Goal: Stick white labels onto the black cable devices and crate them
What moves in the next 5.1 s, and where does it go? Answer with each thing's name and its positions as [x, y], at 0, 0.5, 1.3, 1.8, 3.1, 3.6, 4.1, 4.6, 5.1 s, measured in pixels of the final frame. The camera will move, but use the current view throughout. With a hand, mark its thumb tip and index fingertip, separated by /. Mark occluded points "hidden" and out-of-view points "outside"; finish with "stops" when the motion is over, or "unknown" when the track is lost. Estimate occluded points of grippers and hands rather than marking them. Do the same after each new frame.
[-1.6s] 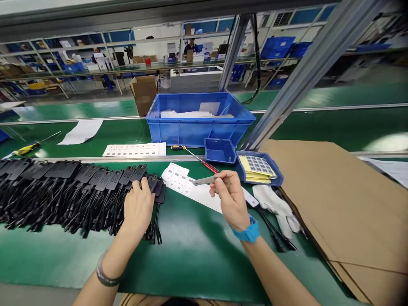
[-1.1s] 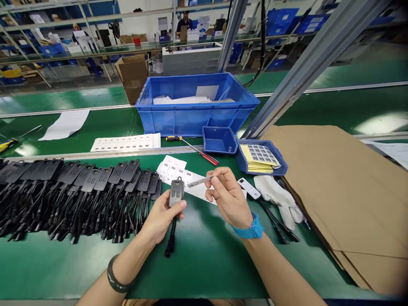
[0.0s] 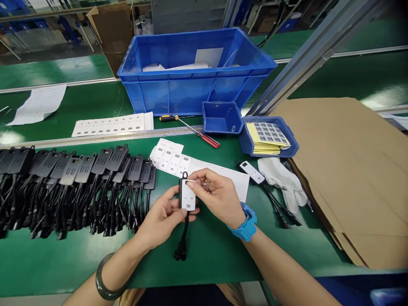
black cable device: [187, 195] [188, 194] [180, 191] [180, 183] [258, 171] stops
black cable device: hidden hidden hidden hidden [115, 161] [114, 161] [149, 174] [184, 190] [184, 194]
white label: [188, 195] [189, 195] [180, 191] [179, 183] [259, 171] stops
white label: hidden hidden hidden hidden [180, 170] [206, 157] [207, 171] [187, 192] [185, 195]
white label backing strip: [203, 171] [203, 171] [203, 171] [203, 171] [204, 182] [196, 171] stops
left hand: [193, 207]/[191, 186] [193, 208]/[191, 185] [174, 188]/[184, 183] [175, 185]/[178, 173] [190, 202]/[183, 179] [123, 167]/[109, 154] [160, 184]/[152, 168] [188, 209]/[184, 181] [189, 208]/[188, 181]
right hand: [189, 183]/[188, 182] [190, 182]/[190, 182] [173, 205]/[177, 169] [179, 194]/[178, 164] [184, 166]/[182, 163] [226, 158]/[222, 156] [225, 165]/[219, 164] [190, 180]/[190, 178] [186, 182]/[187, 182]

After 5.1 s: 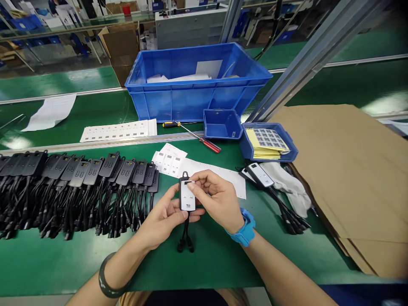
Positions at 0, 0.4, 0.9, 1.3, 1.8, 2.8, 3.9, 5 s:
black cable device: [187, 196] [188, 195] [188, 195] [187, 195] [173, 191] [255, 175] stops
black cable device: hidden hidden hidden hidden hidden [137, 173] [131, 175] [189, 194]
white label: [188, 196] [189, 195] [189, 195] [187, 195] [173, 191] [255, 175] stops
white label: [174, 167] [174, 167] [174, 167] [174, 167] [174, 167] hidden [192, 176] [190, 195]
left hand: [192, 209]/[191, 184] [192, 208]/[189, 183] [192, 209]/[190, 185] [193, 210]/[190, 190] [172, 191]/[171, 179] [204, 211]/[196, 183] [132, 184]/[117, 167] [194, 209]/[190, 186]
right hand: [190, 184]/[190, 184] [190, 185]/[191, 183] [191, 185]/[191, 182] [190, 181]/[193, 171] [179, 192]/[172, 170] [172, 166]/[181, 158] [204, 171]/[203, 170] [191, 184]/[190, 182]

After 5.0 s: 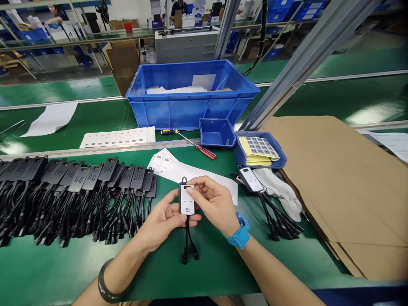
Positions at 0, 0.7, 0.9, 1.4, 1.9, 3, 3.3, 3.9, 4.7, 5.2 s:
black cable device: [187, 199] [188, 200] [185, 200] [176, 196] [228, 169] [219, 178] stops
black cable device: hidden hidden hidden hidden [132, 182] [132, 182] [134, 181] [149, 185] [168, 186] [173, 194]
white label: [187, 200] [188, 200] [186, 200] [176, 196] [229, 170] [219, 179] stops
white label: [163, 163] [163, 163] [163, 163] [163, 163] [163, 163] [163, 163] [163, 163] [168, 161] [179, 156] [209, 151]
left hand: [191, 213]/[188, 191] [192, 212]/[188, 191] [187, 205]/[187, 192] [178, 198]/[175, 185] [201, 214]/[200, 190] [177, 196]/[173, 180] [144, 188]/[139, 175] [155, 191]/[151, 176] [179, 188]/[171, 182] [184, 204]/[175, 184]
right hand: [188, 189]/[187, 187] [189, 188]/[189, 182] [186, 190]/[188, 177] [179, 196]/[174, 175] [238, 183]/[230, 167] [178, 157]/[174, 157] [173, 165]/[171, 164] [164, 168]/[165, 164] [184, 151]/[179, 156] [233, 149]/[227, 149]

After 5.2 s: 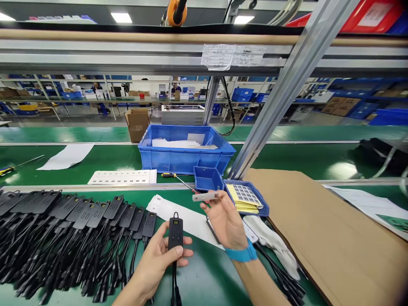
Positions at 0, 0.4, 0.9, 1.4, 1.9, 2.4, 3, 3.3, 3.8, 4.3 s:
black cable device: [175, 234] [182, 240] [186, 243] [187, 244] [188, 243] [180, 240] [173, 227] [217, 230] [217, 234] [217, 234]
white label: [205, 196] [193, 232] [187, 242] [188, 243] [189, 243] [180, 240] [173, 227] [217, 230] [217, 234] [217, 234]
white label backing strip: [189, 221] [189, 221] [189, 221] [189, 221] [189, 221] [189, 221] [189, 221] [189, 221] [178, 220] [192, 224]
left hand: [186, 244]/[177, 225] [188, 252]/[180, 228] [192, 259]/[182, 229] [190, 254]/[182, 227] [192, 255]/[186, 227] [175, 231]/[184, 225] [172, 226]/[174, 216] [197, 257]/[198, 235] [200, 265]/[196, 233] [204, 263]/[200, 234]
right hand: [222, 197]/[218, 196] [198, 217]/[201, 222] [186, 226]/[190, 229] [187, 227]/[190, 230] [189, 226]/[191, 231] [177, 245]/[180, 213] [174, 240]/[172, 212] [225, 224]/[217, 207] [157, 206]/[162, 200] [160, 201]/[157, 200]

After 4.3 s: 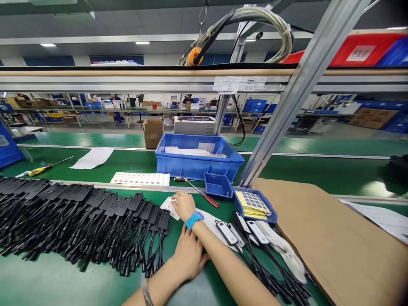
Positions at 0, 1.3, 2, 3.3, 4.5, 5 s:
black cable device: [154, 215] [177, 217] [199, 232] [200, 232] [229, 226] [245, 208]
white label: hidden [204, 212] [201, 226] [201, 230] [229, 226] [245, 208]
white label backing strip: [204, 221] [200, 205] [200, 205] [200, 205] [206, 214] [200, 197]
left hand: [214, 255]/[210, 230] [185, 218]/[181, 219] [204, 240]/[202, 222] [203, 238]/[202, 223] [186, 216]/[193, 201] unknown
right hand: [174, 200]/[172, 199] [214, 207]/[212, 209] [203, 215]/[205, 218] [202, 217]/[204, 215] [245, 223]/[238, 204] [196, 206]/[197, 191]

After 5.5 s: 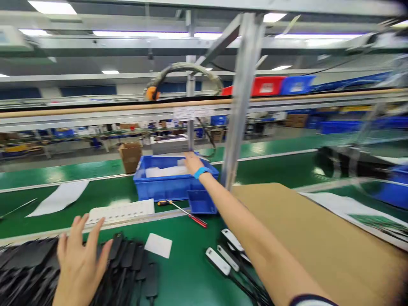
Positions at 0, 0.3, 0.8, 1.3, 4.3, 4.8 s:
full sheet of white labels: [121, 212] [121, 212] [116, 215] [136, 223] hidden hidden
left hand: [103, 244]/[101, 223] [97, 258]/[103, 242] [101, 257]/[108, 243] [136, 214]/[136, 212] unknown
right hand: [182, 155]/[181, 158] [144, 198]/[144, 196] [137, 215]/[137, 205] [144, 232]/[148, 238] unknown

